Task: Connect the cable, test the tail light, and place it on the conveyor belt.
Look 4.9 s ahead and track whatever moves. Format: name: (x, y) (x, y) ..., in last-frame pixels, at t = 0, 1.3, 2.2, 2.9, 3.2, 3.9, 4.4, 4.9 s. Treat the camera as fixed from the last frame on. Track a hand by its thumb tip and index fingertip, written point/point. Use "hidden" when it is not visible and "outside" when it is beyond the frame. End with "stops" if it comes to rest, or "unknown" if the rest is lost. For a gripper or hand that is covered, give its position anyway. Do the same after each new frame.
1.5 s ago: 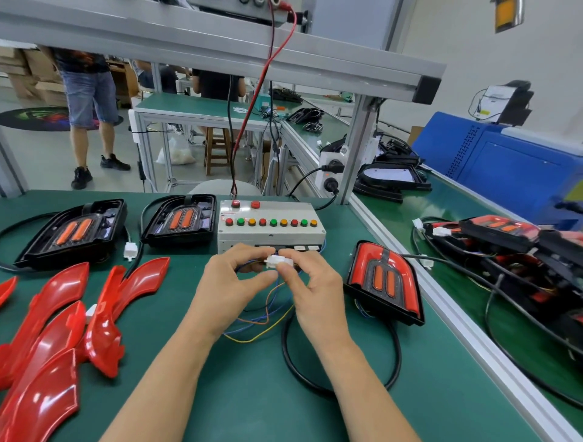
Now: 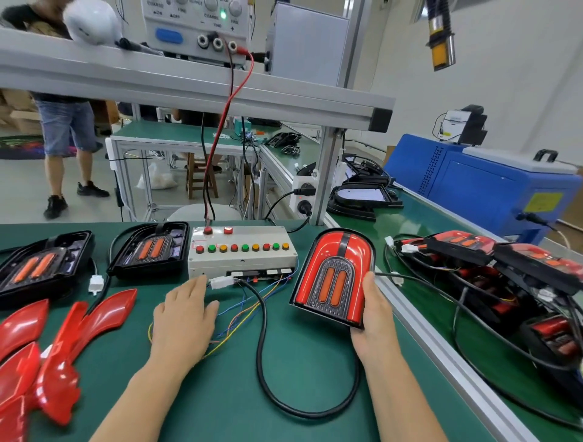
left hand: (212, 296)/(201, 270) (189, 266)/(201, 250) (270, 267)/(266, 235) (292, 266)/(268, 234) (297, 272)/(270, 236) (295, 278)/(273, 239) (288, 282)/(274, 240) (289, 282)/(274, 240)

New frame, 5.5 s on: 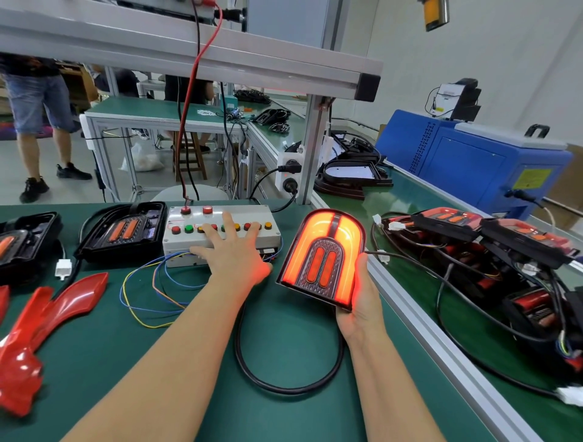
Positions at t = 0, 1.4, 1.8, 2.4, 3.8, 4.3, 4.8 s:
red tail light with black cable: (322, 259) (324, 258) (325, 259) (324, 260) (320, 268) (310, 266) (323, 270)
left hand: (269, 261)/(256, 218) (254, 248)/(258, 220) (253, 246)/(257, 219) (252, 245)/(257, 219) (184, 285)/(185, 232) (180, 286)/(178, 246) (181, 288)/(179, 248)
right hand: (359, 254)/(338, 250) (360, 253)/(340, 249) (361, 253)/(339, 250) (361, 254)/(340, 252) (344, 261)/(335, 263) (322, 259)/(329, 250) (223, 262)/(220, 249)

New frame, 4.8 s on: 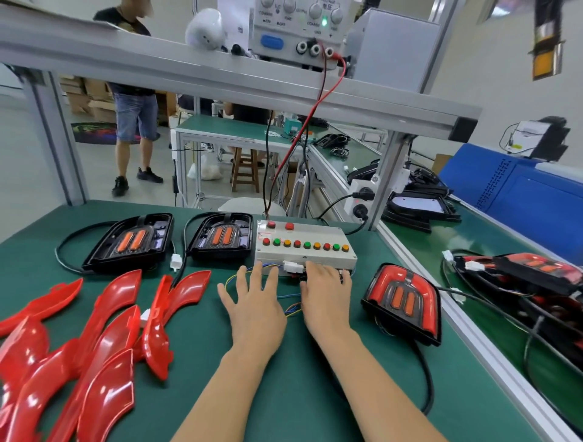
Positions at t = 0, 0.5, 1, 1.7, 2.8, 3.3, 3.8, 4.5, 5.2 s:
red tail light with black cable: (404, 300) (404, 300) (404, 300) (404, 300) (404, 300) (404, 300) (404, 300) (403, 298) (395, 288)
colored test wires with white connector: (288, 297) (288, 297) (289, 312) (291, 308) (259, 303) stops
left hand: (269, 295)/(270, 258) (284, 275)/(280, 243) (294, 285)/(302, 265) (283, 297)/(287, 285) (346, 312)/(334, 306) (340, 340)/(339, 345) (364, 270)/(367, 286) (389, 289)/(379, 279) (376, 296)/(373, 276)
right hand: (307, 276)/(303, 264) (309, 273)/(300, 262) (302, 293)/(303, 270) (304, 287)/(301, 282) (381, 258)/(376, 252) (441, 261)/(441, 256) (456, 301)/(453, 299) (429, 297)/(436, 293) (416, 286)/(396, 280)

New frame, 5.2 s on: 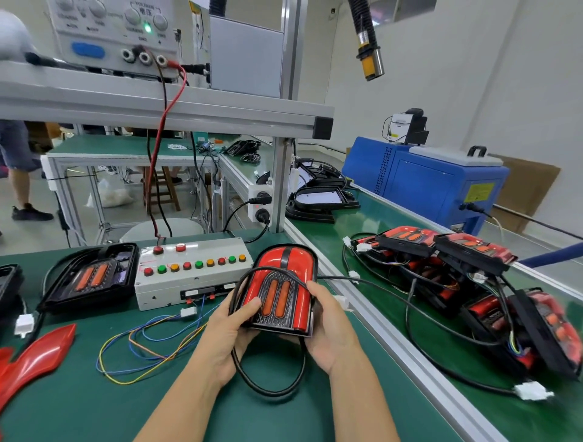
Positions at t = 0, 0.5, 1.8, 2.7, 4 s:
red tail light with black cable: (279, 291) (330, 297) (511, 235) (495, 245) (479, 234)
left hand: (263, 303)/(262, 283) (307, 301)/(308, 277) (458, 268)/(424, 223) (468, 275)/(487, 235) (445, 295)/(463, 252)
right hand: (301, 282)/(287, 281) (352, 293)/(338, 278) (531, 227)/(522, 229) (513, 236)/(522, 248) (494, 246)/(485, 220)

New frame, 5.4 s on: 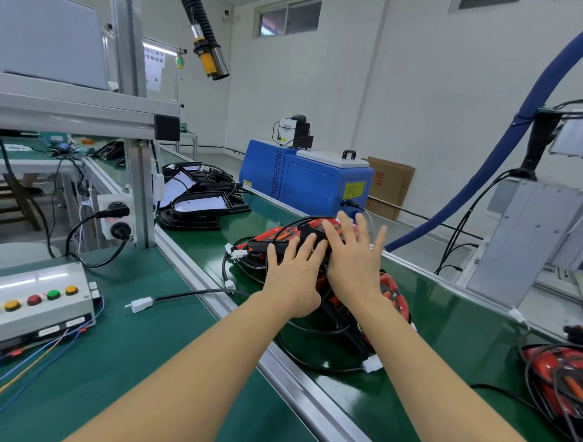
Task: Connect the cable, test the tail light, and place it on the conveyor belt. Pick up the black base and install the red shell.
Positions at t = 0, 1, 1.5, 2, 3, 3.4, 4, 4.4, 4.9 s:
red tail light with black cable: (317, 231) (330, 238) (330, 238) hidden hidden hidden hidden hidden hidden
left hand: (310, 285)/(321, 233) (204, 361)/(194, 298) outside/(3, 428) outside outside outside outside unknown
right hand: (337, 250)/(326, 215) (213, 332)/(215, 296) (39, 397)/(41, 342) outside outside outside outside outside outside

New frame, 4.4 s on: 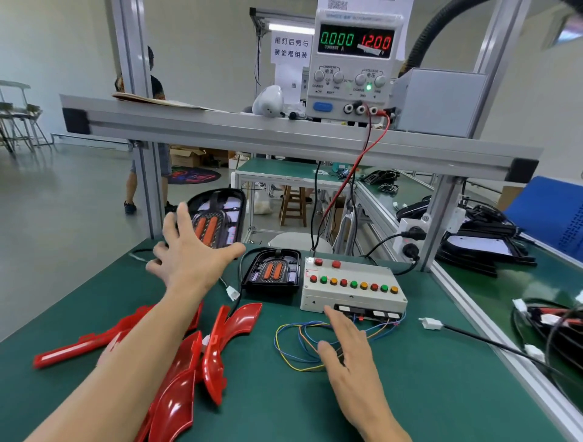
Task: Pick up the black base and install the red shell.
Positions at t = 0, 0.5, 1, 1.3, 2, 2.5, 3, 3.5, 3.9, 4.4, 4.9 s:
black lamp base with orange strips: (210, 226) (340, 306) (377, 366) (378, 370) (377, 370) (381, 375) (381, 375) (363, 372) (368, 377) (365, 382) (358, 364)
curved red plastic shell: (214, 355) (214, 355) (214, 355) (220, 332) (235, 270) (347, 307) (371, 315) (363, 307) (359, 298) (353, 317) (339, 356)
left hand: (242, 246)/(184, 202) (375, 369)/(327, 280) (300, 316)/(303, 302) (223, 313)/(221, 291) (223, 273)/(228, 259) (334, 316)/(349, 319) (355, 351)/(379, 324) (335, 336)/(332, 337) (338, 353)/(330, 337) (321, 319)/(345, 328) (310, 308)/(337, 320)
right hand: (317, 340)/(318, 302) (377, 307)/(359, 286) (390, 340)/(380, 335) (388, 347)/(380, 348) (387, 337)/(379, 337) (380, 310)/(371, 315) (367, 323)/(351, 312) (361, 324)/(352, 312) (359, 323)/(350, 298) (355, 340)/(353, 323) (354, 400)/(358, 371)

